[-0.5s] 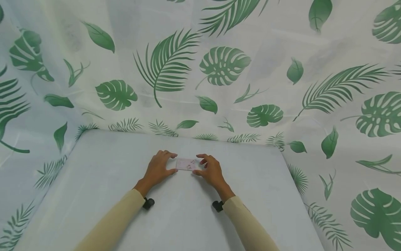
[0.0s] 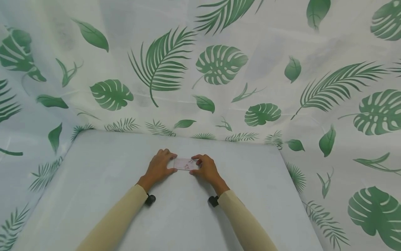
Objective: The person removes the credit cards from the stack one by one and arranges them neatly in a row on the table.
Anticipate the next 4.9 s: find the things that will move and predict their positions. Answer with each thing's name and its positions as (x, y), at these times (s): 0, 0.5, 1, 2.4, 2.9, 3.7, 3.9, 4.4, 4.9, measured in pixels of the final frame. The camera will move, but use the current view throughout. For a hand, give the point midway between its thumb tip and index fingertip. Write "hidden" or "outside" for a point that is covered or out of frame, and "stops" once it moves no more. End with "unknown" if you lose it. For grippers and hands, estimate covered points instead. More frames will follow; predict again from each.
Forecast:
pale pink floral card: (183, 164) (183, 163) (178, 164) (148, 178) (137, 181) (126, 183) stops
left hand: (184, 163) (184, 162) (177, 164) (147, 177) (136, 179) (124, 182) (123, 182) (124, 182) (131, 177)
right hand: (198, 165) (197, 164) (192, 166) (165, 179) (154, 181) (143, 183) (142, 184) (143, 184) (150, 179)

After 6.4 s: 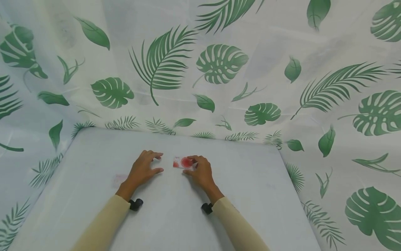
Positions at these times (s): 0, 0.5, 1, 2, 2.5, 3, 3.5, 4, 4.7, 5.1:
white card with red circle: (182, 162) (183, 162) (183, 162) (181, 163) (176, 166) (170, 170) (163, 176) (157, 179) (152, 183) (151, 184)
left hand: (170, 162) (177, 162) (182, 161) (180, 161) (175, 164) (169, 169) (162, 174) (157, 178) (151, 181) (151, 182)
right hand: (193, 164) (197, 163) (197, 163) (194, 164) (190, 167) (184, 171) (178, 176) (174, 180) (168, 184) (167, 184)

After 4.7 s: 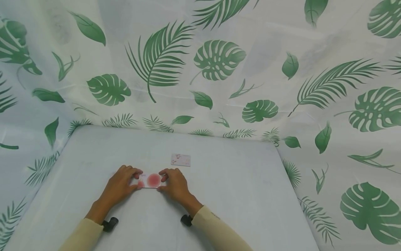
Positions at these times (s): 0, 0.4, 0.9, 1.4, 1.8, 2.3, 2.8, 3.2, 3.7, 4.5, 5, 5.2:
left hand: (149, 179) (149, 179) (149, 179) (155, 172) (165, 167) (173, 162) (177, 160) (179, 159) (182, 159) (182, 159) (182, 162) (182, 163)
right hand: (166, 181) (166, 181) (166, 181) (173, 175) (182, 170) (190, 164) (194, 161) (195, 160) (194, 160) (195, 160) (195, 162) (195, 163)

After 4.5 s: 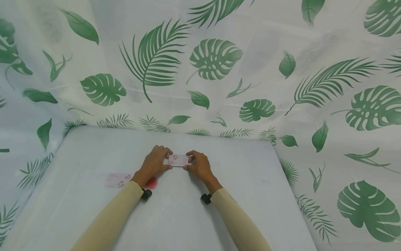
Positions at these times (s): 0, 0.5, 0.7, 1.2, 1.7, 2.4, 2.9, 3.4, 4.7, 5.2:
pale pink floral card: (178, 160) (178, 162) (178, 163) (177, 168) (175, 174) (174, 181) stops
left hand: (179, 160) (179, 162) (179, 163) (177, 169) (176, 175) (174, 181) (174, 182) (174, 181) (177, 162) (178, 160)
right hand: (192, 160) (192, 162) (192, 164) (191, 169) (190, 175) (188, 181) (188, 182) (188, 181) (193, 163) (193, 160)

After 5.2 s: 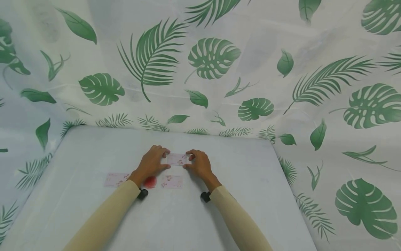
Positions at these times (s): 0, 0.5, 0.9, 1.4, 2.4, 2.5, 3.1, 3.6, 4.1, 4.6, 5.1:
pale pink floral card: (177, 159) (177, 159) (177, 159) (178, 159) (187, 164) (187, 166) (192, 173) (196, 179) (196, 181) stops
left hand: (177, 159) (177, 158) (177, 158) (178, 159) (186, 165) (187, 166) (192, 173) (196, 179) (196, 182) (196, 183) (194, 176)
right hand: (192, 159) (191, 159) (192, 159) (192, 159) (201, 165) (201, 166) (206, 174) (209, 180) (210, 182) (209, 183) (207, 175)

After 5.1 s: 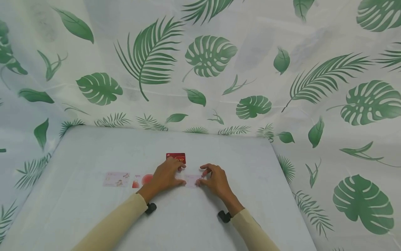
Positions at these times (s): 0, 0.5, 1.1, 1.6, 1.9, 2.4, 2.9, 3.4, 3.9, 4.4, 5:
red VIP card: (176, 158) (176, 158) (176, 158) (176, 158) (176, 158) (176, 157) (176, 157) (176, 158) (181, 160) (187, 162) (193, 165)
left hand: (192, 175) (184, 166) (179, 161) (177, 159) (177, 158) (176, 158) (176, 158) (177, 158) (182, 159) (186, 161) (194, 164)
right hand: (205, 174) (202, 168) (198, 164) (194, 160) (191, 158) (189, 157) (189, 158) (190, 159) (194, 160) (199, 162) (207, 166)

